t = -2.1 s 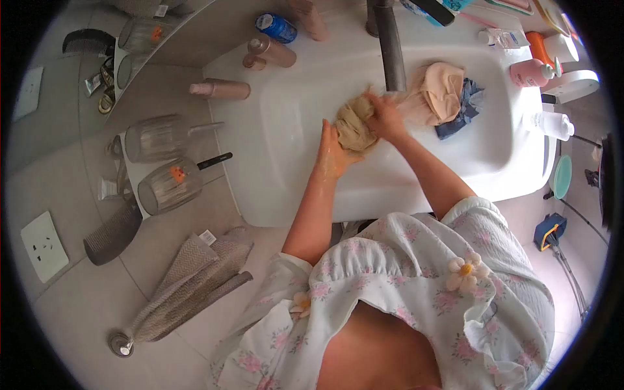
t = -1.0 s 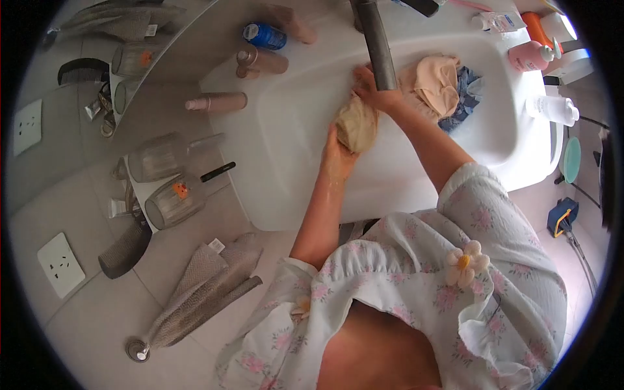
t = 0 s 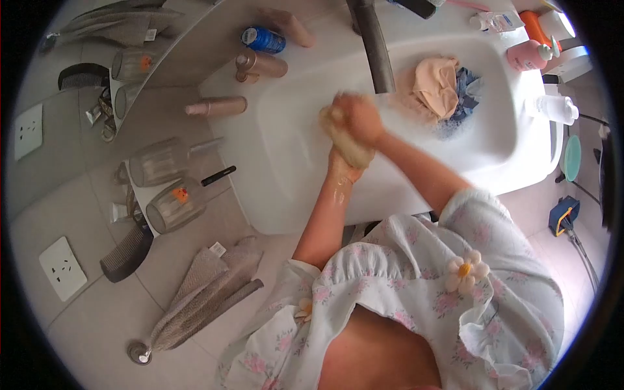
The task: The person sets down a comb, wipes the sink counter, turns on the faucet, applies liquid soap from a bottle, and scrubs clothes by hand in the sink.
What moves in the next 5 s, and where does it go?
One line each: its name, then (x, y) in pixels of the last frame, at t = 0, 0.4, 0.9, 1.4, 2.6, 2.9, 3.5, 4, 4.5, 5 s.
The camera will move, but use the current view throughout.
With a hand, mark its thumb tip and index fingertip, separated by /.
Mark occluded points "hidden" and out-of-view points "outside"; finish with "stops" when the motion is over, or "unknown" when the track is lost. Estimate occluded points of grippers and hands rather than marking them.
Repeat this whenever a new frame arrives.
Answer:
tan garment: (346, 139) (334, 116) (352, 118) (352, 126) (354, 124) (342, 142) (339, 143) (327, 134) (339, 128) (345, 121)
left hand: (338, 133)/(344, 125) (308, 125)/(328, 121) (327, 125)/(345, 118) (332, 121)/(347, 116) (336, 124)/(349, 114) (324, 136)/(345, 127) (315, 137)/(337, 123) (325, 134)/(343, 126) (317, 130)/(342, 124) (313, 129)/(338, 123)
right hand: (336, 125)/(337, 112) (342, 125)/(340, 109) (349, 101)/(350, 89) (343, 109)/(344, 93) (349, 108)/(347, 86) (329, 154)/(325, 135) (327, 168)/(326, 149) (333, 151)/(332, 138) (340, 129)/(341, 116) (347, 112)/(346, 98)

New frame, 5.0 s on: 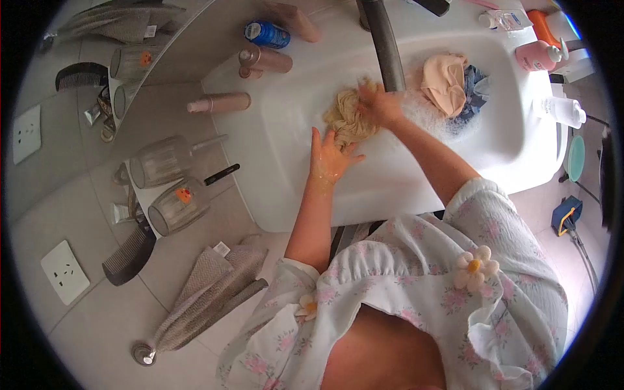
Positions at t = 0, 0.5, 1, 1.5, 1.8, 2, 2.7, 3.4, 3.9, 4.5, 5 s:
tan garment: (351, 117) (359, 124) (361, 121) (347, 119) (337, 132) (354, 133) (368, 126) (371, 138) (350, 117) (355, 118) (352, 146)
left hand: (318, 126)/(344, 120) (332, 122)/(354, 115) (342, 120)/(352, 113) (327, 122)/(331, 119) (313, 113)/(336, 112) (329, 116)/(343, 108) (334, 120)/(345, 116) (362, 130)/(358, 122) (353, 141)/(340, 123) (332, 125)/(345, 111) (330, 135)/(355, 126)
right hand: (353, 109)/(352, 93) (361, 89)/(364, 79) (361, 86)/(362, 76) (358, 111)/(353, 88) (322, 165)/(311, 146) (344, 112)/(342, 101) (369, 90)/(371, 84) (373, 117)/(371, 120) (389, 133)/(371, 114) (331, 142)/(331, 128) (324, 172)/(326, 161)

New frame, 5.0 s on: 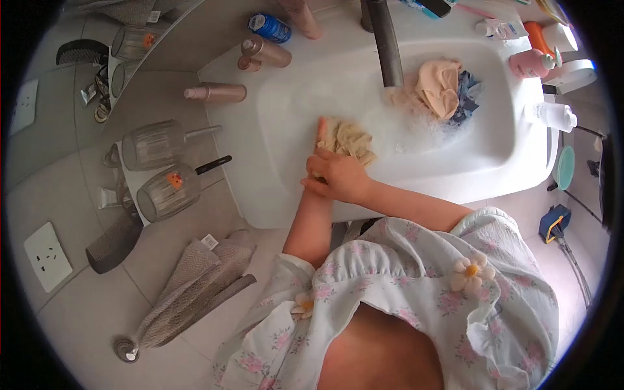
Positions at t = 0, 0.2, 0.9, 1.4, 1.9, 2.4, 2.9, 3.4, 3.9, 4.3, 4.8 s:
tan garment: (347, 141) (362, 128) (360, 128) (364, 129) (328, 127) (342, 121) (369, 131) (389, 125) (386, 139) (381, 136) (358, 142)
left hand: (326, 129)/(351, 121) (336, 120)/(353, 114) (331, 124)/(352, 120) (339, 120)/(353, 113) (346, 112)/(358, 105) (332, 127)/(346, 123) (365, 126)/(377, 121) (371, 114)/(391, 113) (390, 122)/(385, 122) (370, 120)/(374, 122) (342, 134)/(340, 131)
right hand: (317, 167)/(320, 156) (356, 98)/(360, 93) (360, 98)/(362, 86) (357, 94)/(355, 85) (328, 123)/(333, 110) (382, 141)/(377, 129) (377, 129)/(373, 107) (383, 135)/(389, 115) (386, 121)/(379, 124) (394, 108)/(377, 106) (374, 115)/(376, 114)

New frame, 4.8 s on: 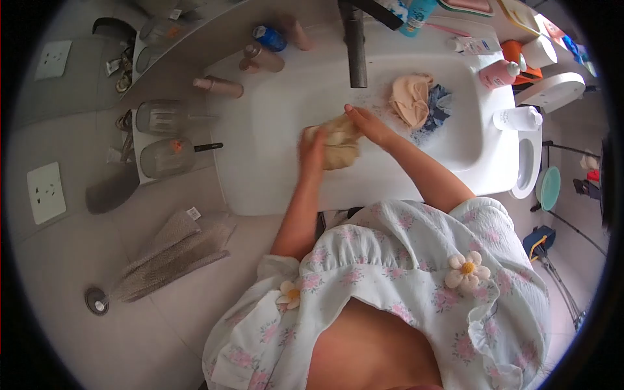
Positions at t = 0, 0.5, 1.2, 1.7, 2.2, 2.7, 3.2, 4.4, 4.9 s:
tan garment: (337, 142) (253, 160) stops
blue garment: (437, 107) (418, 130) (339, 108) (334, 111) (325, 106) (337, 110) (333, 116) (361, 108) (373, 108)
left hand: (322, 131)/(320, 130) (232, 168)/(225, 170) (317, 119)/(314, 109) (301, 105)/(303, 97) (310, 99)/(335, 109) (308, 106)/(326, 107) (324, 100)/(337, 100) (348, 106)/(347, 103) (351, 109)/(359, 109)
right hand: (350, 116)/(354, 116) (418, 117)/(422, 107) (369, 111)/(356, 95) (378, 129)/(364, 113) (323, 131)/(321, 118) (351, 94)/(360, 82) (340, 96)/(349, 85) (368, 104)/(374, 94) (388, 93)/(392, 78)

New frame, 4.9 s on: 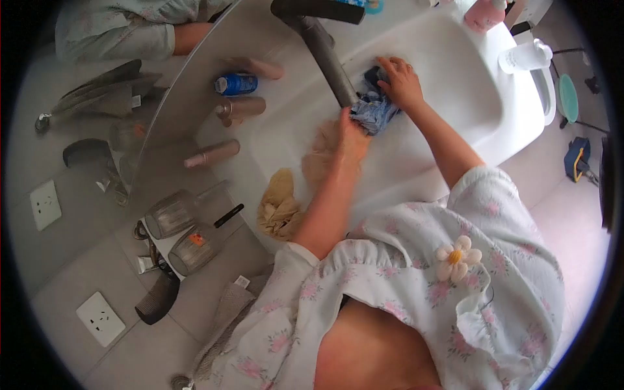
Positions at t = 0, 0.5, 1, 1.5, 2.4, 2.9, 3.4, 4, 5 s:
blue garment: (374, 107) (373, 121) (353, 110) (351, 124) (377, 115) (361, 124) (349, 127) (354, 128) (368, 110)
left hand: (352, 119)/(360, 113) (363, 113)/(370, 103) (346, 108)/(361, 104) (330, 111)/(357, 108) (351, 114)/(367, 111) (352, 112)/(370, 110) (339, 121)/(363, 113) (344, 118)/(363, 114) (336, 112)/(359, 113)
right hand: (382, 84)/(379, 67) (366, 94)/(370, 82) (347, 130)/(351, 119) (344, 148)/(346, 134) (380, 99)/(376, 79) (357, 122)/(357, 111) (339, 148)/(341, 136) (338, 146)/(336, 140) (374, 96)/(378, 85)

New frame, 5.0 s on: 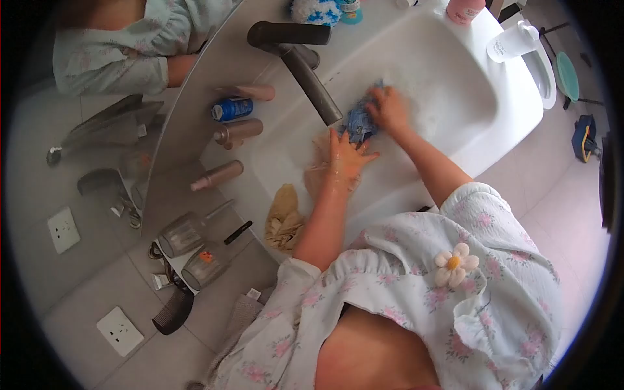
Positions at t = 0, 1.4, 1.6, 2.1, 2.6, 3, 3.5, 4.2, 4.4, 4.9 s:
blue garment: (361, 120) (342, 135) (354, 134) (342, 132) (342, 132) (364, 104) (375, 133) (374, 107) (371, 108) (379, 112)
left hand: (329, 126)/(353, 124) (327, 124)/(352, 118) (339, 123)/(352, 119) (328, 127)/(354, 118) (327, 130)/(347, 121) (347, 125)/(348, 127) (356, 128)/(357, 125) (355, 127)/(353, 123) (368, 132)/(350, 116) (374, 166)/(374, 155)
right hand: (365, 105)/(369, 94) (328, 153)/(333, 136) (343, 116)/(345, 106) (333, 154)/(334, 143) (333, 150)/(333, 136) (387, 85)/(390, 83) (379, 118)/(382, 99) (395, 102)/(390, 79) (388, 107)/(387, 82) (401, 68)/(402, 64)

